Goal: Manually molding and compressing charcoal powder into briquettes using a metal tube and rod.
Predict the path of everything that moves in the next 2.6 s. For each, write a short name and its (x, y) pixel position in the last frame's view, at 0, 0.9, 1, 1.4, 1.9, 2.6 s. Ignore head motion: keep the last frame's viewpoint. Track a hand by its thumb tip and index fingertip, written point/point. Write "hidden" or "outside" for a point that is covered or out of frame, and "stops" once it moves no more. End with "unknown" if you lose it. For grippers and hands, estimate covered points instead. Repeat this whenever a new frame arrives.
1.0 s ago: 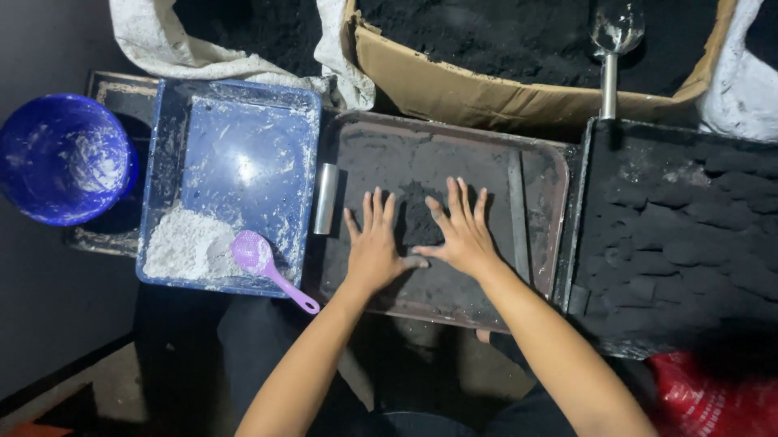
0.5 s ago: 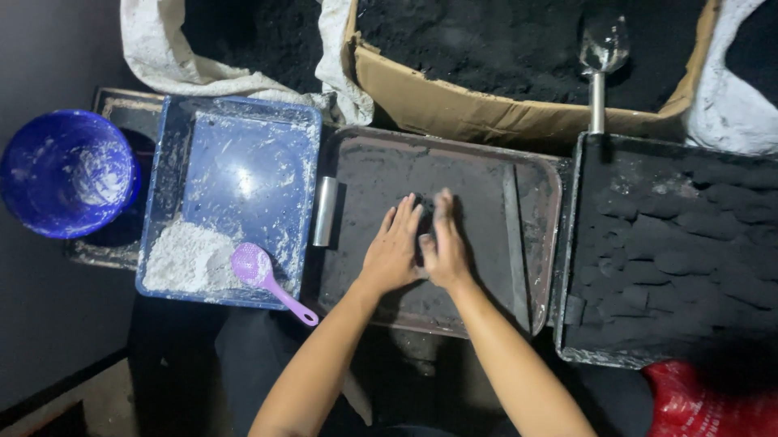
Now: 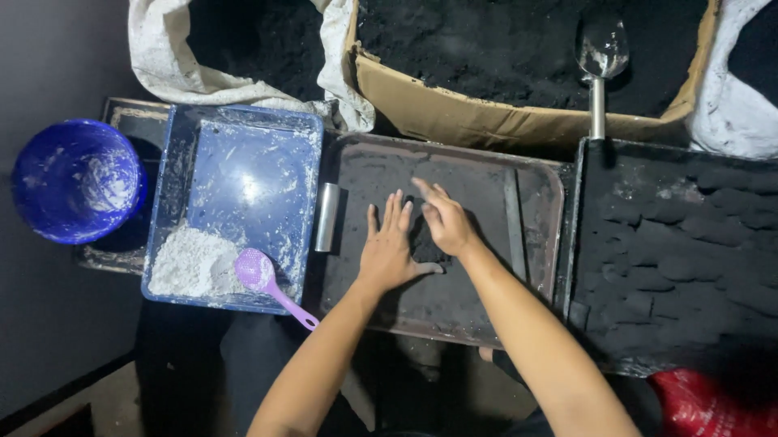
left hand: (437, 274)/(411, 204) (437, 268)/(422, 204) (437, 269)/(423, 204) (432, 298)/(398, 237) (339, 241)/(339, 196) (322, 256)/(337, 259)
right hand: (423, 203)/(413, 183) (421, 222)/(421, 199) (419, 224)/(421, 199) (461, 281)/(469, 253) (447, 363)/(461, 331) (451, 361)/(461, 331)

